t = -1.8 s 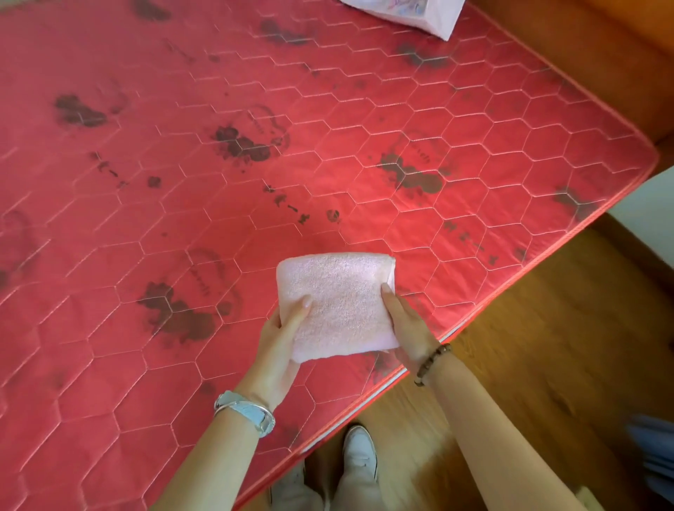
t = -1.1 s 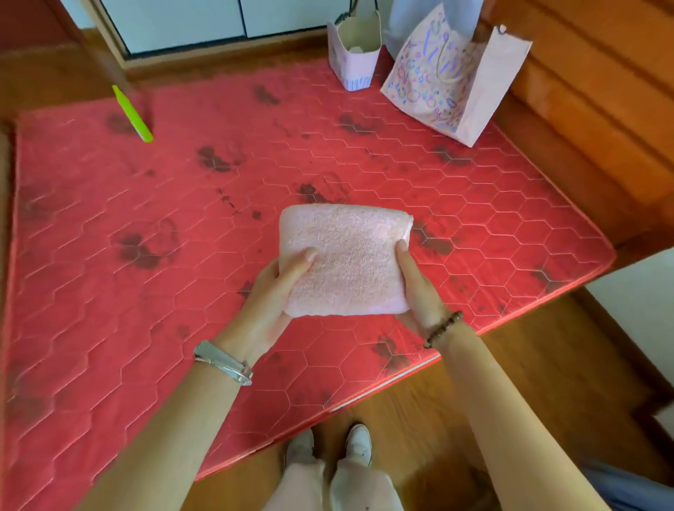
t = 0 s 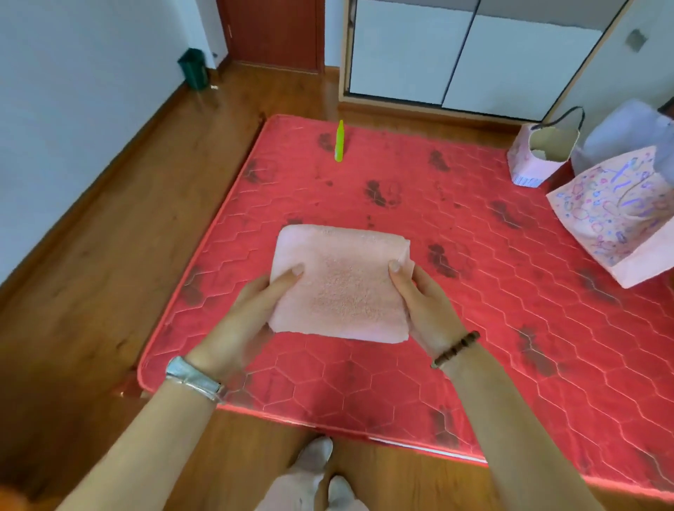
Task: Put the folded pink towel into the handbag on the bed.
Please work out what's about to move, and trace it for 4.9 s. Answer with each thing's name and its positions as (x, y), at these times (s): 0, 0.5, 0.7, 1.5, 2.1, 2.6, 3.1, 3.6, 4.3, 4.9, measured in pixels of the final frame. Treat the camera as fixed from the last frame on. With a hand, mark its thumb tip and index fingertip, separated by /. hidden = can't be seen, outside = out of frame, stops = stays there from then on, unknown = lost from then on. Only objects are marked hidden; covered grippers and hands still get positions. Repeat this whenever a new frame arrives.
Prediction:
folded pink towel: (341, 282) (215, 384) (105, 437) outside outside outside outside outside outside outside
left hand: (302, 268)/(312, 275) (146, 392)/(178, 390) (17, 460)/(59, 456) outside outside outside outside outside outside outside
right hand: (390, 263)/(378, 261) (250, 337)/(249, 334) (134, 374)/(151, 371) outside outside outside outside outside outside outside/(6, 60)

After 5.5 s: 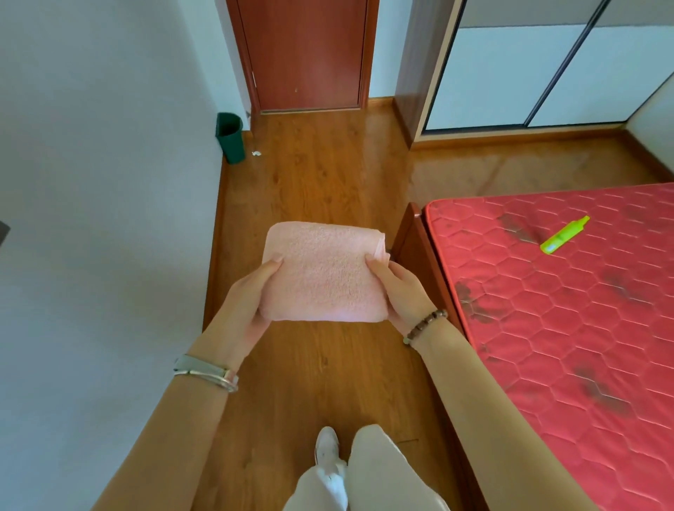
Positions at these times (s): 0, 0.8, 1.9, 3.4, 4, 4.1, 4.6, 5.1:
folded pink towel: (324, 272) (357, 145) (319, 55) outside (467, 1) (471, 4) (515, 16) (551, 15)
left hand: (284, 258)/(285, 257) (330, 126)/(331, 133) (300, 34)/(304, 47) outside outside outside outside/(517, 10) outside/(554, 6)
right hand: (368, 256)/(361, 261) (388, 136)/(381, 148) (343, 50)/(342, 63) (443, 2)/(439, 12) (478, 4)/(475, 16) (482, 7)/(480, 19) (528, 19)/(523, 29) (565, 21)/(560, 29)

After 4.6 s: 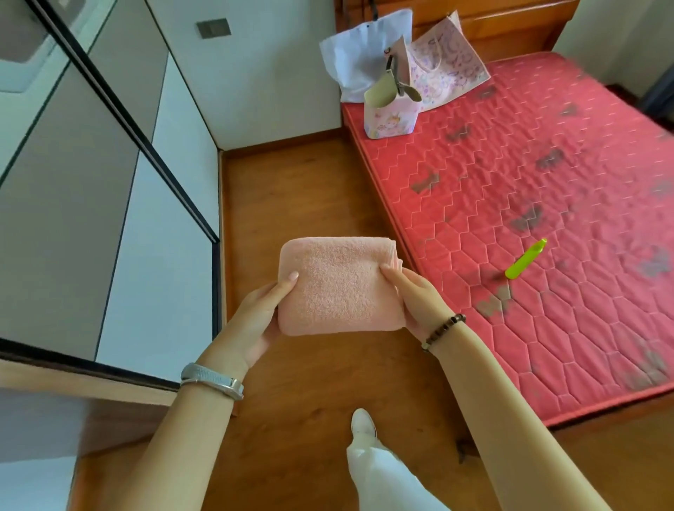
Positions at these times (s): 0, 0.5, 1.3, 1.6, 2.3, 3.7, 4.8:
folded pink towel: (340, 286) (333, 217) (296, 113) (304, 99) (323, 42) (364, 23) (425, 21)
left hand: (296, 275)/(307, 276) (293, 201)/(304, 206) (267, 95)/(276, 104) (277, 82)/(285, 95) (301, 30)/(307, 44) (355, 6)/(359, 18) (420, 6)/(422, 22)
right hand: (382, 267)/(370, 274) (369, 202)/(359, 211) (325, 103)/(319, 113) (330, 89)/(325, 100) (344, 32)/(340, 37) (380, 23)/(379, 30) (438, 20)/(438, 28)

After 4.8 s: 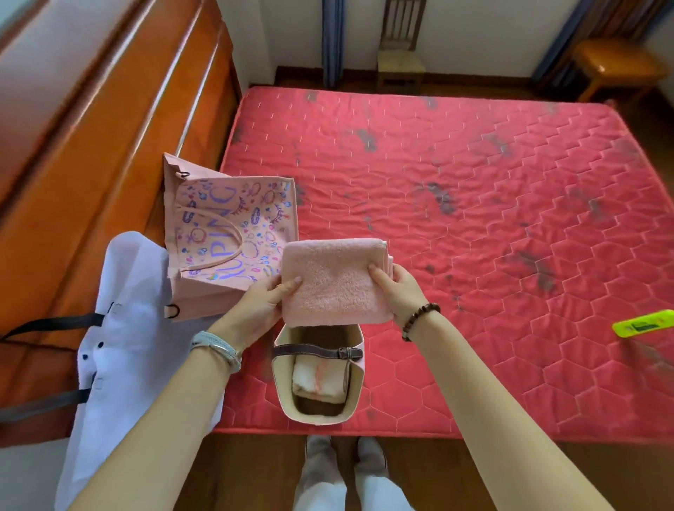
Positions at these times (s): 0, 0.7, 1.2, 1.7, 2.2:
folded pink towel: (336, 281) (330, 304) (321, 318) (317, 326) (318, 331)
left hand: (304, 277)/(306, 277) (310, 324)/(307, 300) (281, 322)/(287, 312) (281, 317)/(288, 308) (280, 315)/(287, 305)
right hand: (367, 265)/(368, 268) (348, 294)/(354, 299) (339, 314)/(333, 308) (321, 320)/(322, 318) (316, 316)/(316, 313)

